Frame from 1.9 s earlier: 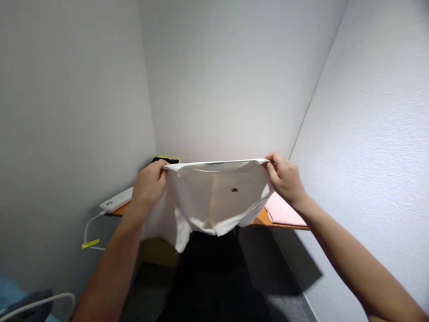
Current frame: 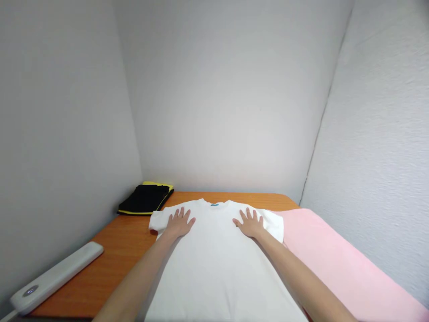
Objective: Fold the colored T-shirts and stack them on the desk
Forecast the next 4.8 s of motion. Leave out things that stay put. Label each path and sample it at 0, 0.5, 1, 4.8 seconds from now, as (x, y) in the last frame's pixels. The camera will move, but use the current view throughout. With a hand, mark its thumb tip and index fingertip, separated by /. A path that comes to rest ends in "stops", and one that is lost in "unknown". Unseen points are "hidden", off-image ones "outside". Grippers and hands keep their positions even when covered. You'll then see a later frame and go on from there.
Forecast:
white T-shirt: (218, 255) (217, 256) (217, 256) (210, 274)
left hand: (194, 218)/(189, 211) (195, 214)/(191, 206) (197, 212)/(196, 204) unknown
right hand: (234, 219)/(241, 211) (234, 214)/(240, 206) (236, 211)/(242, 203) (177, 198)/(178, 200)

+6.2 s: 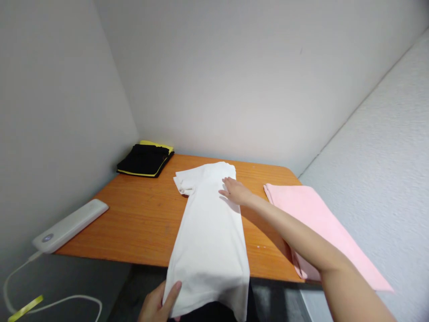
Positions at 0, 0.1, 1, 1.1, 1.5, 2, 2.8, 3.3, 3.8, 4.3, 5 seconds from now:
white T-shirt: (211, 228) (210, 230) (210, 224) (210, 224) (206, 219) (208, 217) (212, 218) (213, 219) (213, 218) (207, 214) (213, 214)
left hand: (181, 283)/(181, 300) (181, 286)/(180, 300) (170, 186)/(169, 191) (171, 179)/(169, 183) (178, 175)/(175, 175) unknown
right hand: (220, 190)/(223, 179) (218, 207)/(226, 190) (200, 190)/(212, 175) (199, 190)/(211, 176) unknown

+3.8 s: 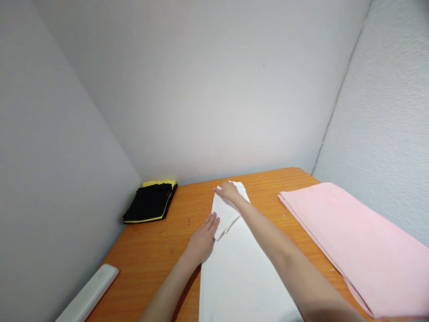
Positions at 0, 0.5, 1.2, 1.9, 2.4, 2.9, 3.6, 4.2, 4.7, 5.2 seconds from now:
white T-shirt: (236, 250) (228, 246) (235, 245) (236, 246) (235, 245) (235, 252) (232, 256) (235, 273) (243, 277) (234, 247)
left hand: (206, 238)/(219, 220) (200, 234)/(213, 218) (218, 235)/(224, 226) (218, 227)/(223, 227) (219, 231)/(218, 216) (221, 234)/(217, 216) outside outside (190, 303)/(191, 295) (208, 218)/(207, 218)
right hand: (215, 190)/(221, 189) (208, 190)/(211, 189) (228, 192)/(229, 195) (233, 198)/(233, 199) (219, 202)/(218, 193) (215, 212)/(214, 199) outside/(281, 305) outside (315, 311)/(306, 320) unknown

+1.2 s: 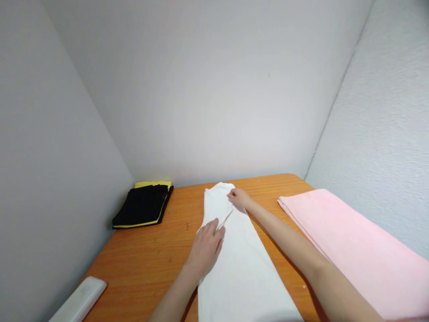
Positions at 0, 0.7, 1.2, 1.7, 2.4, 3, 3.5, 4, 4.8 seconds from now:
white T-shirt: (235, 250) (236, 252) (235, 251) (235, 258) (236, 265) (241, 284) (253, 288) (233, 252) (236, 252)
left hand: (221, 240)/(226, 231) (221, 232)/(225, 232) (221, 236)/(219, 221) (223, 239)/(218, 221) outside outside (204, 321)/(200, 311) (208, 222)/(207, 223) (240, 267)/(237, 243)
right hand: (227, 196)/(229, 199) (232, 201)/(232, 202) (220, 206)/(219, 196) (215, 216)/(214, 203) outside/(293, 316) outside (337, 321)/outside unknown

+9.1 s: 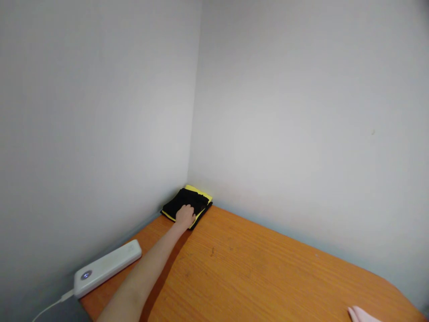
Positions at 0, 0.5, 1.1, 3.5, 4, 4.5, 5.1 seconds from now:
black T-shirt with heart print: (186, 203) (215, 224) outside hidden outside (253, 312) (250, 316)
left hand: (195, 214)/(194, 216) (198, 205)/(197, 210) outside outside (225, 250)/(215, 230) (239, 270)/(234, 249) (253, 248)/(250, 240)

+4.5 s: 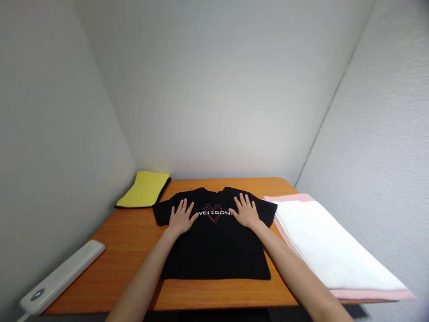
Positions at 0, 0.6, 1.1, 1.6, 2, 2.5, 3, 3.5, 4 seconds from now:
black T-shirt with heart print: (216, 233) (215, 234) (215, 233) (212, 236) (212, 229) (216, 231) (228, 235) (209, 239) (205, 242)
left hand: (198, 214)/(193, 203) (206, 195)/(205, 192) (206, 200)/(204, 192) (207, 200)/(206, 192) (269, 262)/(262, 243) (275, 274)/(267, 265) (277, 265)/(278, 272) (206, 273)/(207, 290) (182, 274)/(181, 279)
right hand: (229, 209)/(235, 198) (218, 197)/(223, 190) unknown

